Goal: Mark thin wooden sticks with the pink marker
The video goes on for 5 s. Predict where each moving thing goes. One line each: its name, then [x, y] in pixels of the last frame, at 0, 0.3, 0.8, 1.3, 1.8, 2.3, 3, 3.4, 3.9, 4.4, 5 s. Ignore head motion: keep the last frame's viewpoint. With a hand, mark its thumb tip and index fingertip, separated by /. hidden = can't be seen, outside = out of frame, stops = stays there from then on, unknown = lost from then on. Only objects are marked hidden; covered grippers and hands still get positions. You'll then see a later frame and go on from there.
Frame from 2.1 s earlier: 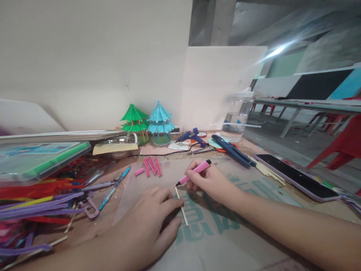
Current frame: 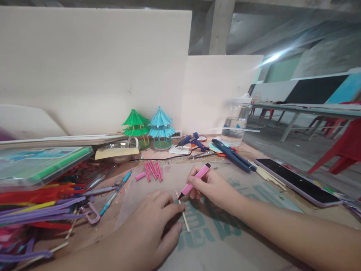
left hand: [178, 224]/[190, 216] [179, 223]/[189, 217] [177, 224]/[187, 215] [177, 224]/[188, 216] [181, 225]/[190, 222] [181, 224]/[189, 222] [180, 223]/[185, 222] stops

